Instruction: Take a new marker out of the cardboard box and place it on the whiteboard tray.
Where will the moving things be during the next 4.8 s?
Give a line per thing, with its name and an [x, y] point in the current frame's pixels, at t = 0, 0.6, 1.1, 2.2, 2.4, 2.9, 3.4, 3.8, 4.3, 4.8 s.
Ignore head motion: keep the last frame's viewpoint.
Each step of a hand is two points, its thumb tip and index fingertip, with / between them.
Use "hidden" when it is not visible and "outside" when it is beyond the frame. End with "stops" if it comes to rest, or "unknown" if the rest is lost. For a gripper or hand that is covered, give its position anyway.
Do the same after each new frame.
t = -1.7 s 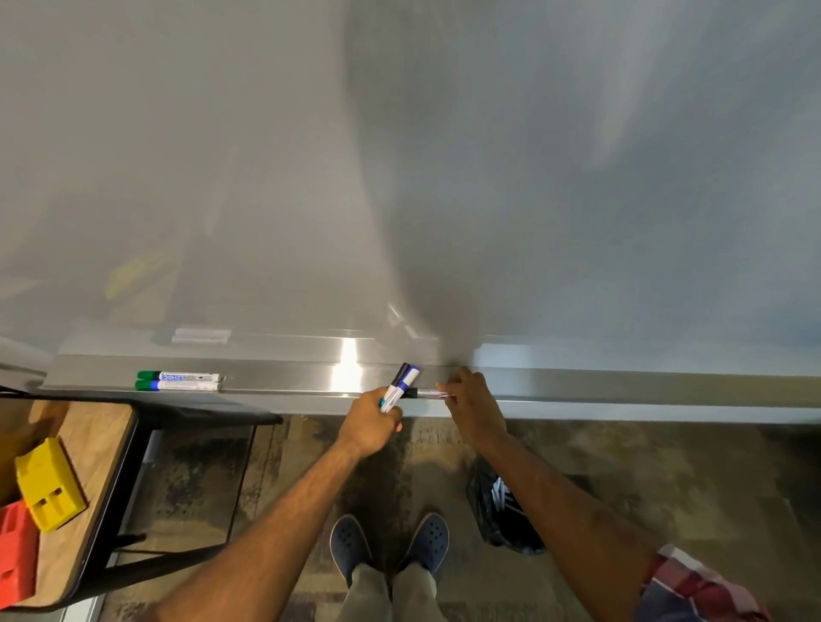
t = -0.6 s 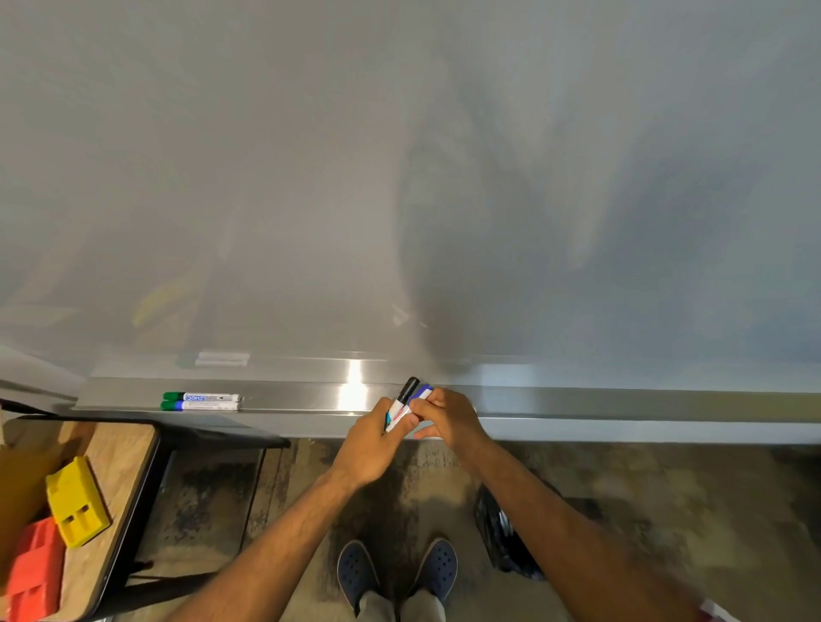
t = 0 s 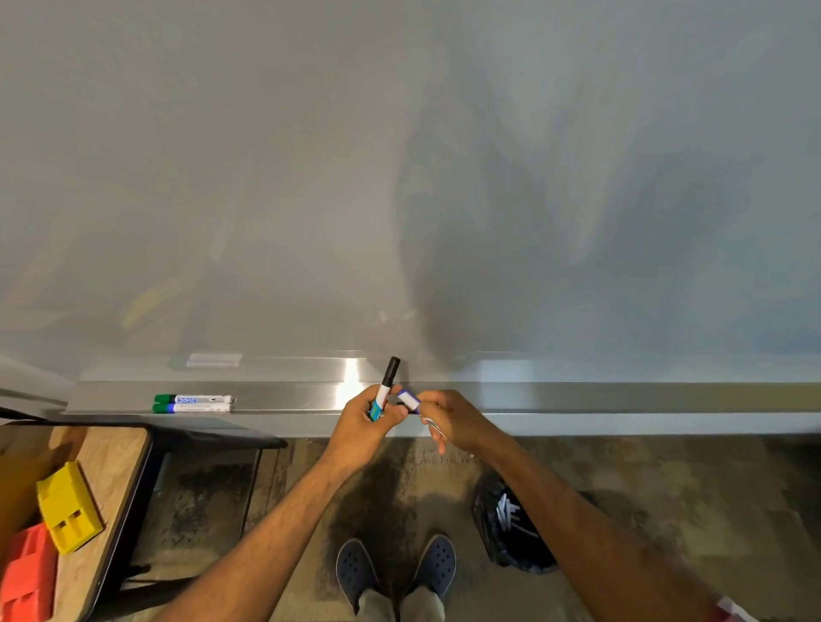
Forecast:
blue-capped marker: [422, 413] [422, 406] [429, 397] [437, 400] [436, 399] [435, 400] [428, 399] stops
black-capped white and teal marker: [384, 390] [378, 392] [380, 387] [398, 395] [398, 396] [395, 395] [395, 403] [378, 408] [401, 402] [426, 388]
left hand: [402, 404]/[403, 395] [393, 404]/[392, 400] [394, 396]/[392, 401] [403, 415]/[394, 399] [403, 414]/[393, 397] [402, 416]/[392, 397] [401, 419]/[399, 403] [384, 419]/[397, 415] [380, 402]/[378, 386] [395, 401]/[391, 387]
right hand: [419, 401]/[416, 415] [462, 410]/[460, 399] [469, 400]/[474, 387] [473, 401]/[469, 393] [471, 402]/[467, 393] [471, 401]/[467, 395] [432, 400]/[431, 397] [394, 462]/[399, 431] [427, 428]/[428, 417] [463, 393]/[470, 390]

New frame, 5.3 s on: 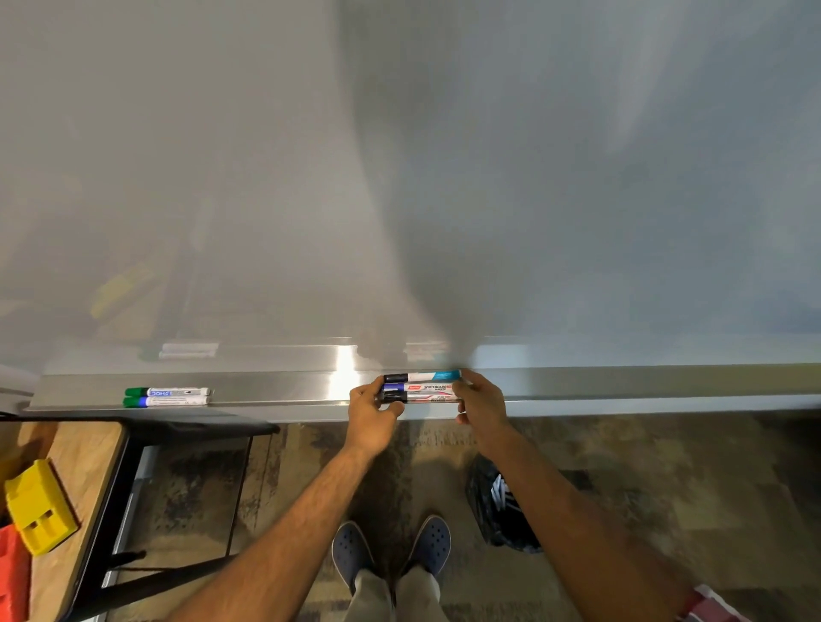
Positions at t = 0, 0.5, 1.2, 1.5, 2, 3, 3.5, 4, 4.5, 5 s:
bunch of green-capped markers: [167, 396] [167, 396] [167, 396] [167, 396] [165, 397] [179, 397] [256, 383] [330, 388] [344, 394] [345, 394]
left hand: [401, 409]/[392, 382] [397, 408]/[386, 381] [321, 403]/[317, 384] [224, 420]/[225, 404] [106, 409]/[112, 400] [125, 406]/[128, 400] [195, 397]/[203, 382] [279, 399]/[283, 385] [304, 412]/[300, 394] [297, 415]/[293, 390]
right hand: [460, 387]/[457, 375] [462, 392]/[455, 382] [417, 391]/[405, 390] [333, 398]/[324, 400] [212, 417]/[226, 395] [183, 410]/[190, 401] [267, 397]/[270, 383] [349, 401]/[355, 394] [361, 406]/[369, 393] [361, 398]/[367, 383]

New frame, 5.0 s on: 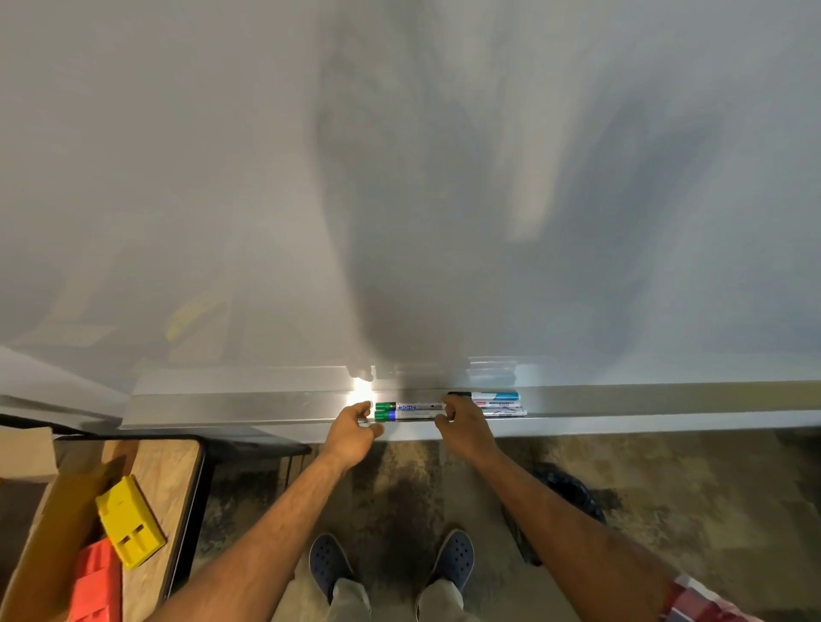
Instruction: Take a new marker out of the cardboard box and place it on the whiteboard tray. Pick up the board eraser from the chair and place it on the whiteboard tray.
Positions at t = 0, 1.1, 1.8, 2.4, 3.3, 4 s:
red board eraser: [96, 582] [96, 582] [114, 574] [114, 565] [249, 464] [477, 404]
yellow board eraser: [130, 521] [130, 521] [130, 520] [127, 511] [315, 426] [536, 390]
left hand: [378, 431]/[369, 407] [96, 554]/[107, 539] [109, 604]/[93, 612] [117, 593]/[85, 583] [245, 494]/[240, 472] [480, 439]/[473, 396]
right hand: [437, 414]/[439, 400] [165, 494]/[168, 497] [117, 547]/[96, 532] [134, 543]/[122, 499] [317, 442]/[329, 421] [546, 419]/[551, 384]

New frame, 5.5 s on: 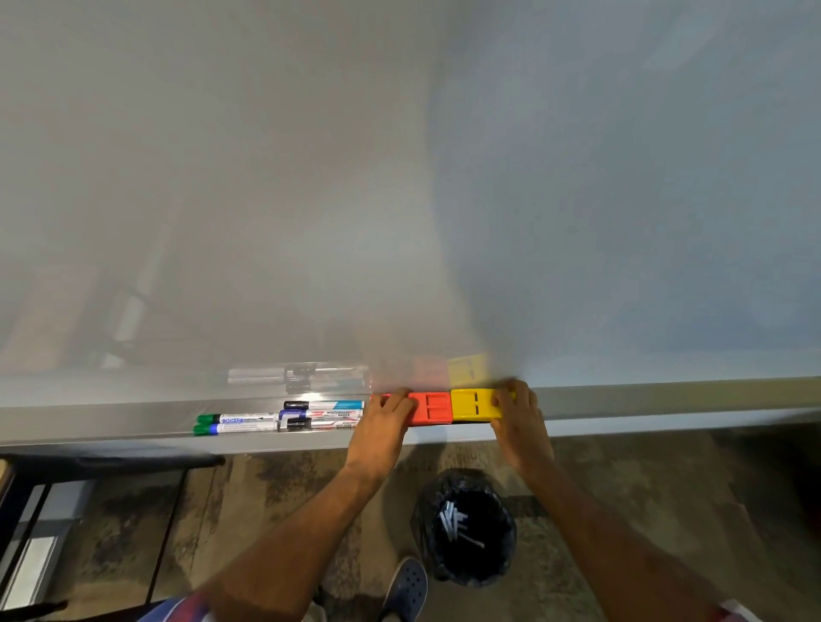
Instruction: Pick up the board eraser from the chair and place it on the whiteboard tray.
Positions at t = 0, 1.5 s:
red board eraser: [419, 408] [371, 505]
yellow board eraser: [480, 404] [466, 504]
left hand: [407, 422]/[416, 401] [287, 397]/[280, 328]
right hand: [494, 430]/[496, 406] [297, 389]/[302, 335]

